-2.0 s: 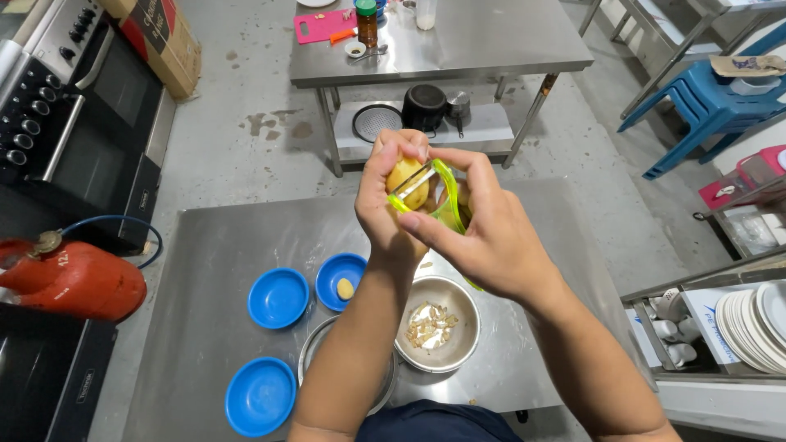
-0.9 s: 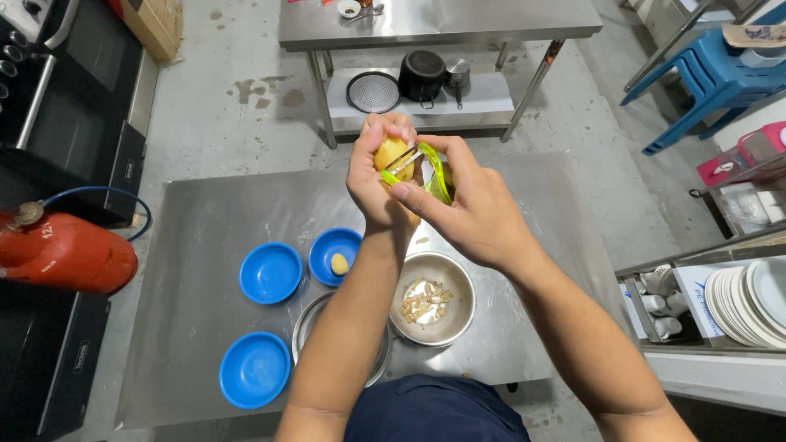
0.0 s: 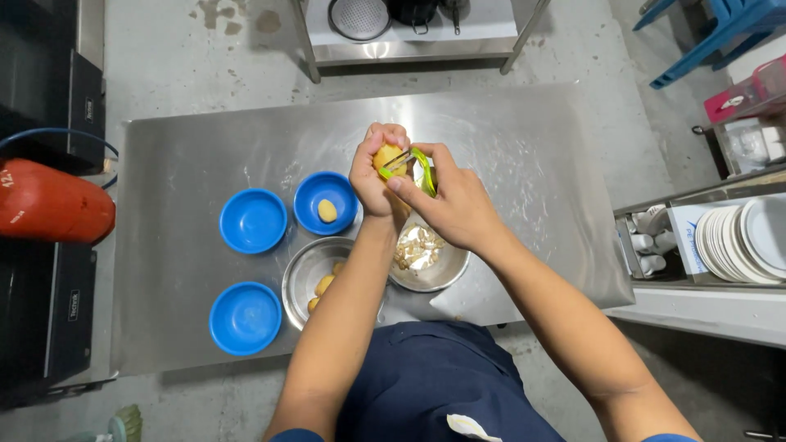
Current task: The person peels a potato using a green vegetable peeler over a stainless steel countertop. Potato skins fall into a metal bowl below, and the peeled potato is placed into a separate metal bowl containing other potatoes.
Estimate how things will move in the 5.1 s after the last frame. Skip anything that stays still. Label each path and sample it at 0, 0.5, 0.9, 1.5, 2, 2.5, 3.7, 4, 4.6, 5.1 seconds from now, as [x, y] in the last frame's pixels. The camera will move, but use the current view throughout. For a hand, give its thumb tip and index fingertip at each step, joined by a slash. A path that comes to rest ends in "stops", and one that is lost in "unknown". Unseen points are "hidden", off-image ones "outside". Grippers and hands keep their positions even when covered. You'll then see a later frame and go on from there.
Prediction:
small yellow potato: [389, 160] [398, 179] [404, 190] [402, 193] [397, 189] [396, 193] [408, 192] [405, 201] [388, 193] [404, 192]
green vegetable peeler: [418, 172] [423, 193] [428, 209] [431, 216] [425, 208] [429, 222] [434, 201] [432, 206] [426, 219] [432, 205]
left hand: [374, 136]/[387, 146] [386, 159]/[396, 169] [392, 166]/[402, 177] [385, 170]/[399, 179] [380, 166]/[392, 177] [379, 170]/[389, 177] [385, 167]/[403, 182] [395, 177]/[401, 188] [375, 166]/[385, 173] [388, 170]/[395, 178]
right hand: [393, 186]/[417, 149] [401, 202]/[424, 170] [407, 219]/[426, 190] [411, 223]/[430, 196] [404, 220]/[427, 185] [408, 229]/[428, 196] [414, 211]/[430, 167] [407, 219]/[426, 177] [398, 229]/[420, 179] [406, 217]/[427, 166]

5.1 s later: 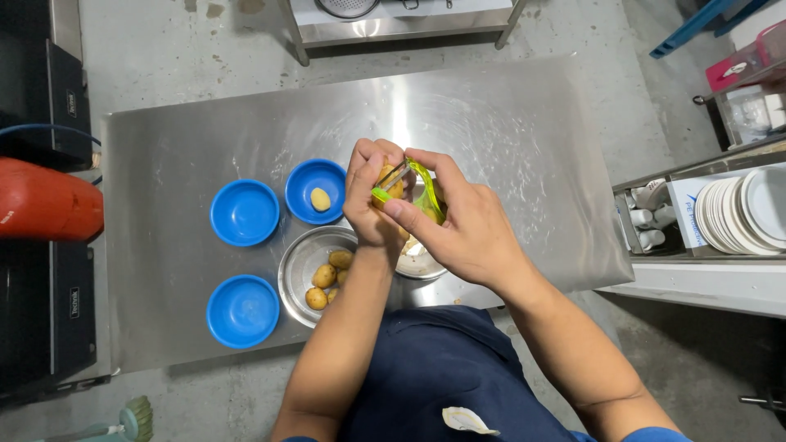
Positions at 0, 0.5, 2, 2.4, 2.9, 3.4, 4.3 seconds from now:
small yellow potato: [389, 182] [393, 182] [393, 180] [390, 181] [385, 183] [385, 176] [396, 156]
green vegetable peeler: [419, 195] [424, 197] [425, 198] [422, 199] [415, 204] [416, 210] [436, 180]
left hand: [371, 159]/[380, 167] [373, 157]/[391, 162] [375, 152]/[385, 163] [372, 153]/[382, 164] [368, 153]/[385, 167] [365, 149]/[385, 157] [370, 124]/[393, 137]
right hand: [391, 210]/[412, 154] [393, 213]/[421, 151] [394, 216]/[415, 153] [392, 215]/[412, 148] [388, 222]/[410, 154] [392, 228]/[416, 160] [407, 199]/[432, 132]

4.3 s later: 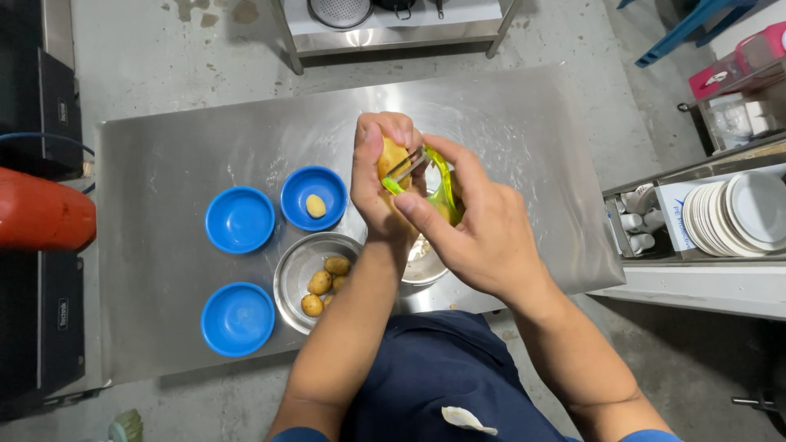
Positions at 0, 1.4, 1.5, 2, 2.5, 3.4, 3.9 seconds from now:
small yellow potato: [392, 161] [377, 166] [372, 161] [386, 149] [398, 165] [396, 169] [384, 163]
green vegetable peeler: [431, 184] [415, 198] [417, 207] [427, 203] [442, 200] [435, 197] [429, 213]
left hand: [367, 130]/[388, 142] [344, 139]/[379, 149] [338, 134]/[373, 146] [338, 127]/[388, 130] [368, 126]/[395, 140] [372, 137]/[392, 145] [359, 128]/[384, 138]
right hand: [402, 202]/[426, 138] [387, 215]/[411, 147] [387, 219]/[409, 153] [397, 219]/[426, 148] [410, 218]/[440, 146] [400, 219]/[431, 147] [396, 231]/[423, 155]

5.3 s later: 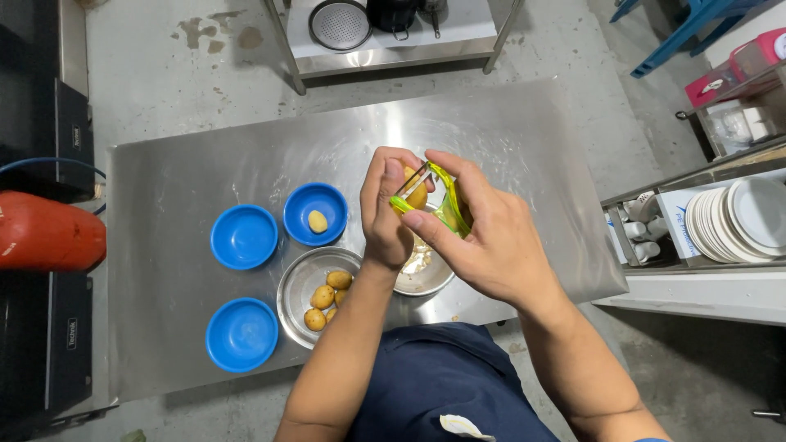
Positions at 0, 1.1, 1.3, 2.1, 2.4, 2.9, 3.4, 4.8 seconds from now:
small yellow potato: [413, 188] [397, 188] [397, 186] [396, 187] [380, 184] [392, 188] [379, 180] [393, 184]
green vegetable peeler: [440, 203] [430, 204] [430, 203] [429, 209] [428, 218] [424, 209] [421, 213] [430, 215]
left hand: [387, 166]/[416, 170] [370, 168]/[397, 171] [366, 164]/[396, 167] [363, 163]/[399, 167] [343, 154]/[377, 161] [364, 161]/[390, 169] [342, 153]/[377, 160] [353, 155]/[390, 165]
right hand: [410, 218]/[433, 154] [399, 222]/[421, 157] [397, 224]/[424, 156] [398, 226]/[426, 156] [394, 239]/[417, 172] [391, 229]/[419, 158] [389, 231]/[415, 161] [396, 238]/[433, 164]

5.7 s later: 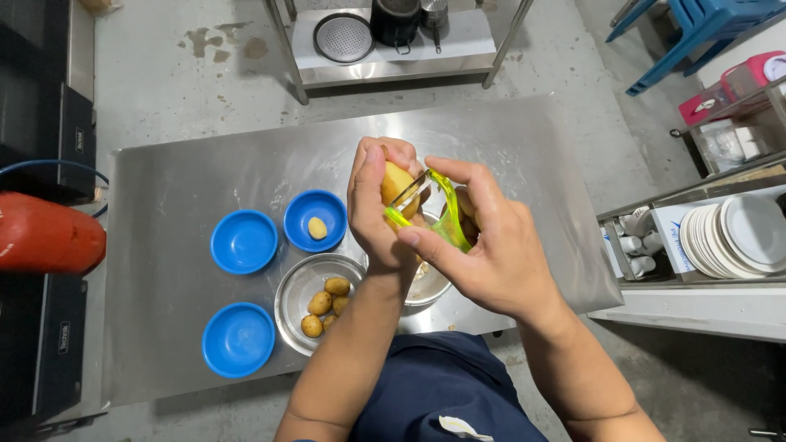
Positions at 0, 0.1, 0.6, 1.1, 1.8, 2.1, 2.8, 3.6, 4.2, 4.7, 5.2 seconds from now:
small yellow potato: [398, 185] [398, 183] [401, 180] [405, 161] [389, 100] [388, 129] [388, 163] [380, 168] [372, 158] [382, 165] [376, 162]
green vegetable peeler: [437, 212] [438, 211] [443, 210] [444, 186] [436, 167] [448, 162] [429, 186] [423, 193] [422, 207] [425, 196] [423, 203]
left hand: [367, 155]/[399, 164] [363, 153]/[398, 163] [353, 152]/[397, 158] [372, 139]/[407, 144] [340, 77]/[380, 81] [355, 88]/[388, 99] [362, 130]/[390, 139] [348, 139]/[377, 144] [324, 131]/[359, 135] [349, 139]/[376, 143] [337, 138]/[367, 144]
right hand: [405, 234]/[435, 163] [406, 234]/[438, 161] [408, 233]/[446, 159] [413, 205]/[442, 136] [404, 183]/[433, 122] [416, 181]/[450, 114] [394, 211]/[421, 137] [389, 217]/[417, 140] [388, 228]/[415, 156] [394, 219]/[421, 147] [392, 225]/[422, 155]

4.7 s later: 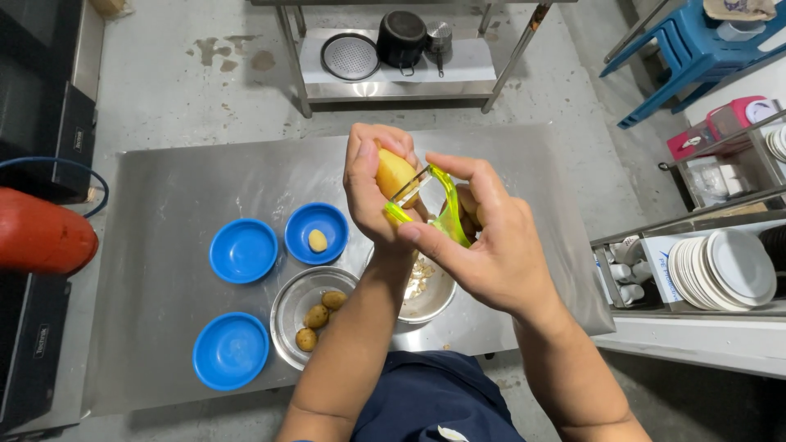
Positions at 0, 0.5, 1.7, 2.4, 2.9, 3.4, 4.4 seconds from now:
small yellow potato: [395, 176] [389, 172] [389, 175] [382, 161] [416, 191] [414, 201] [405, 206]
green vegetable peeler: [437, 206] [434, 213] [431, 218] [468, 214] [447, 212] [441, 210] [432, 216]
left hand: [366, 149]/[391, 154] [354, 148]/[381, 155] [351, 147]/[374, 158] [353, 121]/[375, 140] [397, 164]/[418, 171] [395, 173]/[412, 180] [389, 181]/[405, 185]
right hand: [407, 227]/[435, 159] [404, 233]/[435, 167] [404, 237]/[430, 174] [443, 233]/[463, 173] [417, 232]/[444, 159] [410, 228]/[442, 159] [398, 237]/[429, 168]

